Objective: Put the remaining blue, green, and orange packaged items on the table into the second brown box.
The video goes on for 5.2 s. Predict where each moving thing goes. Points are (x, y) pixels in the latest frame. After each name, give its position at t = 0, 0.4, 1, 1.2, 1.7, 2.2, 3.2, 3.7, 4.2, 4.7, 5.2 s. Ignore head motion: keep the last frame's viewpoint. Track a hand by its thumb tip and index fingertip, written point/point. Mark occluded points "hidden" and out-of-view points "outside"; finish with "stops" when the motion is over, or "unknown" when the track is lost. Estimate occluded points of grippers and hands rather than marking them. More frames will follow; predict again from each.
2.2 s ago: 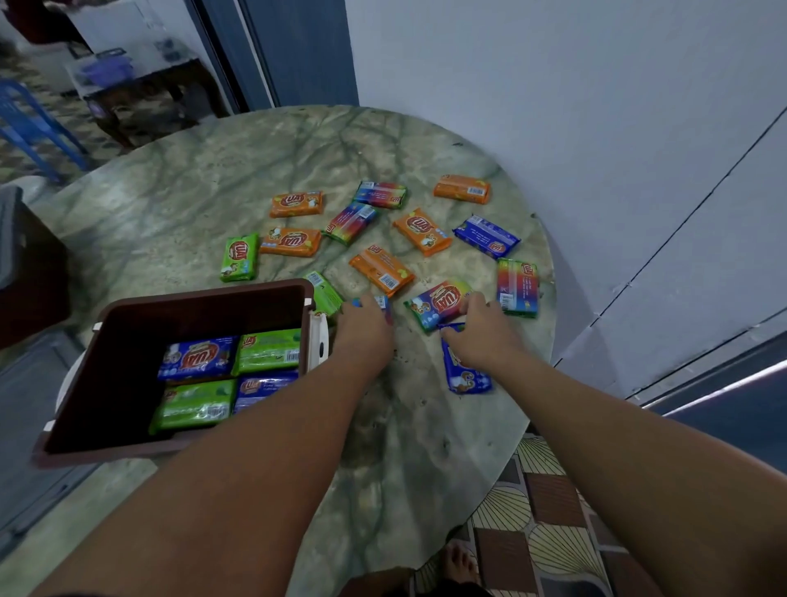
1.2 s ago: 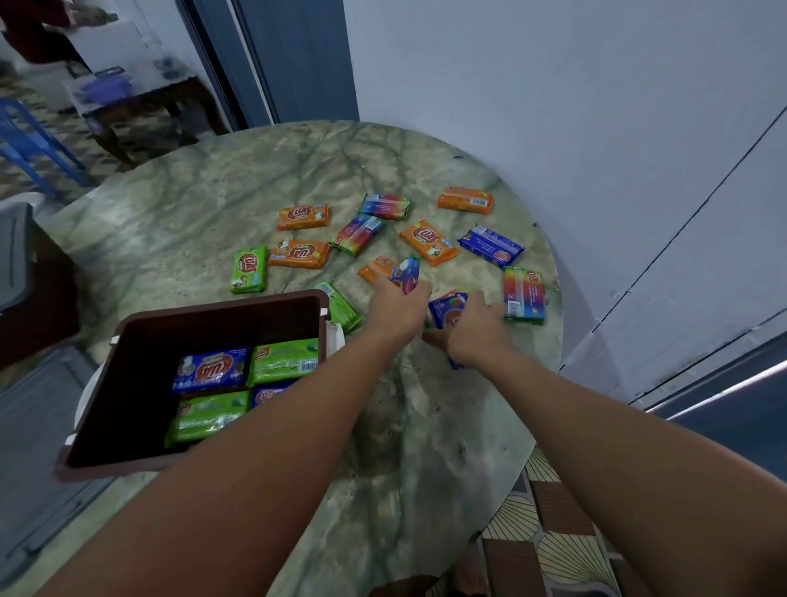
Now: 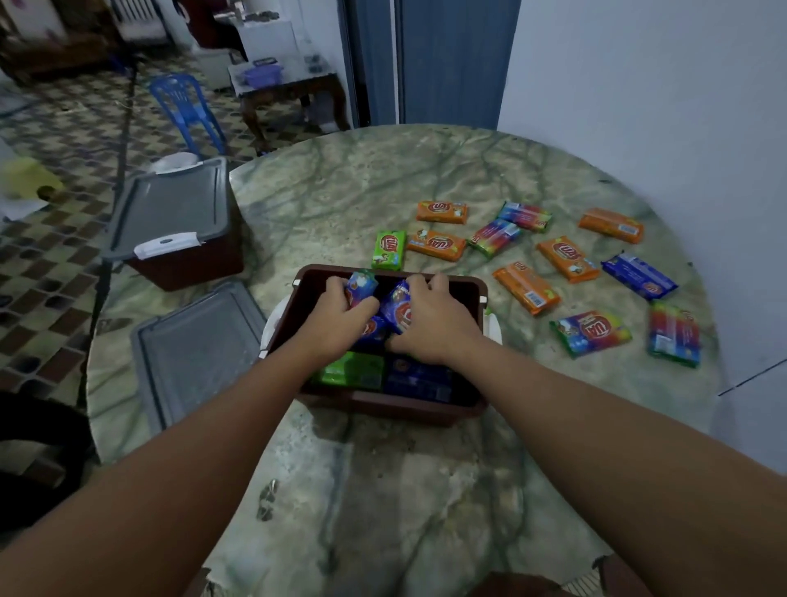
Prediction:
open brown plastic box: (381, 345) (381, 345) (381, 345) (381, 345) (381, 345) (382, 341) (441, 328) (439, 320) stops
rainbow soap packet: (359, 289) (364, 357) (367, 367) (367, 366) (410, 348) stops
blue soap packet: (400, 306) (404, 359) (405, 371) (405, 371) (478, 347) stops
rainbow soap packet: (590, 330) (590, 330) (590, 330) (590, 330) (590, 330) (590, 330) (590, 330) (590, 330) (614, 327) (620, 315) (615, 284)
rainbow soap packet: (674, 334) (674, 334) (674, 334) (674, 334) (674, 334) (674, 334) (674, 334) (674, 334) (665, 328) (656, 323) (637, 319)
left hand: (374, 303)/(357, 295) (359, 385)/(371, 333) (360, 374)/(370, 339) (357, 375)/(372, 342) (352, 341)/(346, 307) (306, 308)/(294, 278) (390, 278)/(364, 243) (610, 280)/(603, 267) (600, 332)/(595, 309) (612, 324)/(602, 316) (629, 300)/(597, 275)
right hand: (385, 345)/(410, 287) (406, 395)/(398, 331) (417, 382)/(405, 332) (418, 380)/(402, 338) (432, 312)/(428, 286) (473, 325)/(480, 288) (514, 284)/(524, 268) (629, 297)/(635, 293) (658, 312)/(662, 306) (669, 313)/(679, 308) (613, 330)/(670, 311)

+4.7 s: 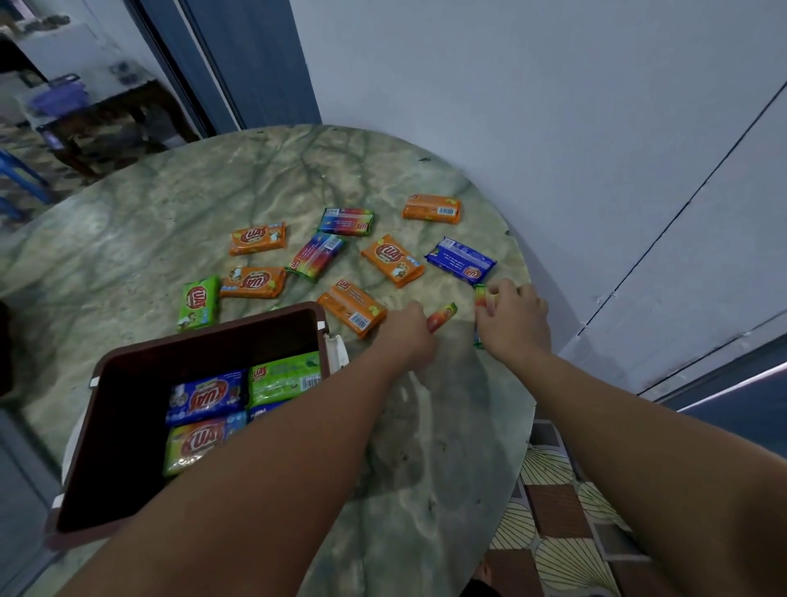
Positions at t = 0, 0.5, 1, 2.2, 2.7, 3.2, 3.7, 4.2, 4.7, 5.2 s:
open brown plastic box: (197, 416) (197, 416) (197, 416) (197, 416) (197, 416) (197, 416) (214, 419) (215, 408) (209, 402) (209, 402)
rainbow soap packet: (439, 318) (422, 289) (337, 225) (222, 397) (228, 385) (225, 385) (203, 388) stops
rainbow soap packet: (483, 308) (467, 308) (395, 253) (282, 370) (281, 372) (276, 373) (275, 359) stops
orange soap packet: (392, 260) (392, 260) (392, 260) (392, 260) (392, 260) (392, 260) (392, 260) (392, 260) (392, 260) (383, 246)
left hand: (431, 332)/(422, 324) (433, 307)/(404, 284) (358, 227)/(339, 230) (222, 429)/(222, 365) (227, 409)/(238, 382) (231, 408)/(232, 378) (154, 352)/(148, 342) (154, 351)/(142, 348) (318, 267)/(310, 255) (423, 258)/(413, 253)
right hand: (483, 301)/(493, 291) (440, 333)/(487, 295) (349, 283)/(409, 236) (282, 410)/(251, 346) (267, 396)/(249, 356) (250, 362)/(258, 343) (305, 336)/(268, 294) (294, 312)/(256, 278) (372, 274)/(373, 257) (447, 261)/(452, 242)

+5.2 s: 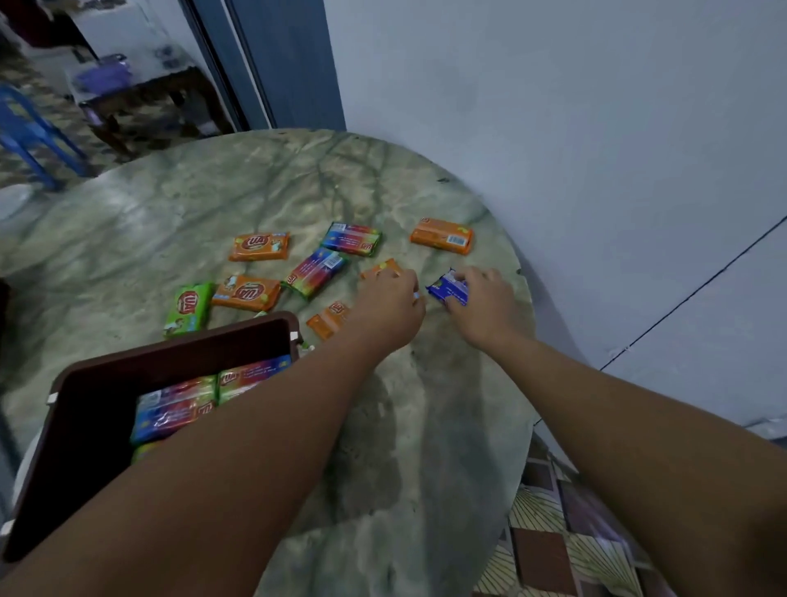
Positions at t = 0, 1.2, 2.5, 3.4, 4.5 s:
orange soap packet: (384, 272) (401, 254) (147, 347) (197, 451) (159, 457)
blue soap packet: (451, 288) (450, 292) (225, 348) (238, 443) (244, 421)
left hand: (421, 295)/(412, 287) (414, 272)/(393, 269) (160, 365)/(141, 348) (187, 484)/(201, 434) (306, 303)/(303, 304)
right hand: (446, 299)/(455, 279) (441, 310)/(470, 285) (199, 398)/(235, 323) (239, 474)/(230, 421) (330, 289)/(328, 290)

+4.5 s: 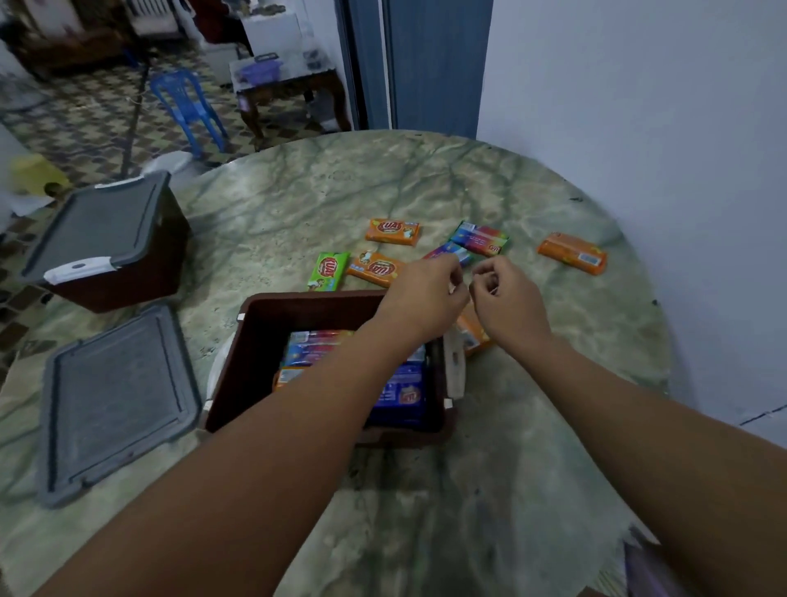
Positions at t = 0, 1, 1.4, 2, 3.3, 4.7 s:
orange soap packet: (472, 329) (477, 315) (496, 270) (511, 255) (416, 221) (335, 345)
orange soap packet: (572, 252) (572, 252) (572, 252) (569, 251) (465, 252) (375, 344)
left hand: (464, 282)/(458, 283) (495, 316)/(435, 300) (506, 281)/(494, 279) (519, 270)/(502, 264) (436, 228)/(412, 223) (333, 357)/(345, 338)
right hand: (478, 276)/(474, 277) (549, 282)/(548, 277) (542, 275)/(543, 265) (549, 276)/(567, 234) (434, 267)/(484, 238) (379, 364)/(354, 317)

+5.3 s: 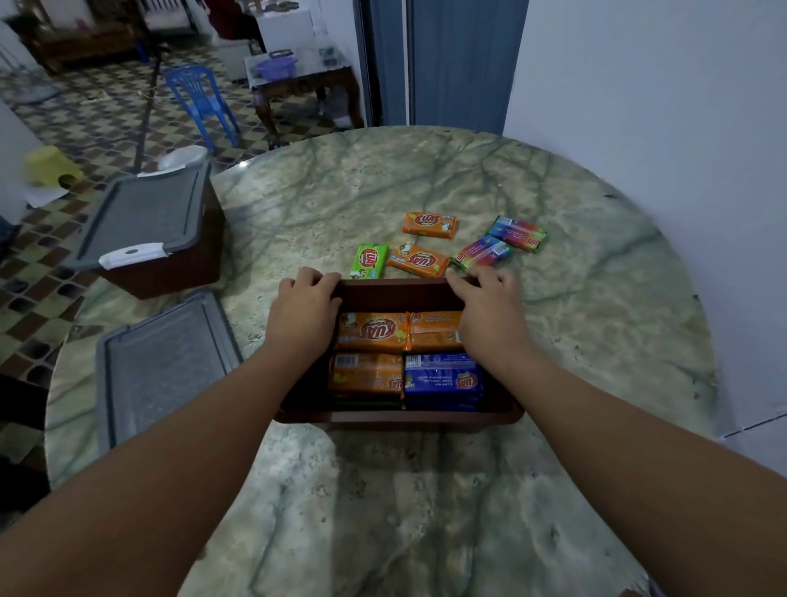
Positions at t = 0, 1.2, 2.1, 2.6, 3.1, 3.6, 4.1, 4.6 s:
green soap packet: (368, 261) (376, 263) (377, 263) (375, 250) (370, 221) (366, 247) (387, 344) (387, 374)
green soap packet: (429, 297) (429, 297) (416, 288) (415, 286) (401, 230) (402, 245) (419, 331) (429, 363)
left hand: (336, 296)/(335, 276) (370, 259)/(369, 260) (378, 279)/(363, 264) (381, 258)/(348, 246) (381, 228)/(361, 229) (384, 262)/(356, 251) (392, 374)/(372, 330) (389, 399)/(383, 343)
right hand: (469, 307)/(455, 261) (431, 274)/(429, 261) (407, 290)/(434, 276) (414, 291)/(429, 284) (383, 251)/(408, 214) (382, 274)/(407, 217) (412, 370)/(409, 303) (434, 397)/(420, 337)

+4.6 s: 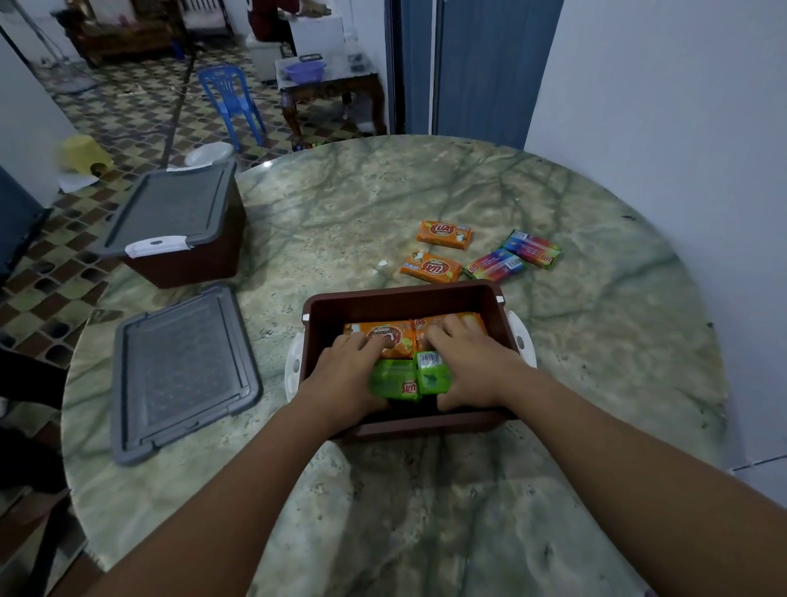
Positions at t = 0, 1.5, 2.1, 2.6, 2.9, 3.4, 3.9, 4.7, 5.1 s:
green soap packet: (434, 372) (456, 374) stops
orange soap packet: (432, 266) (438, 271) (434, 284) (408, 255) (410, 257) (398, 237) (396, 261) (391, 337) (393, 333)
orange soap packet: (444, 233) (444, 233) (444, 233) (439, 231) (435, 242) (439, 214) (435, 223) (438, 323) (438, 328)
left hand: (392, 404)/(391, 348) (429, 264)/(430, 254) (440, 292)/(432, 258) (421, 264)/(402, 243) (421, 267)/(403, 244) (412, 242)/(393, 230) (413, 271)/(393, 235) (405, 354)/(401, 317) (398, 348)/(401, 315)
right hand: (437, 405)/(427, 345) (464, 245)/(467, 246) (458, 233)/(460, 227) (437, 247)/(456, 224) (427, 258)/(449, 232) (426, 225)/(459, 211) (419, 248)/(450, 213) (443, 347)/(434, 295) (440, 349)/(427, 306)

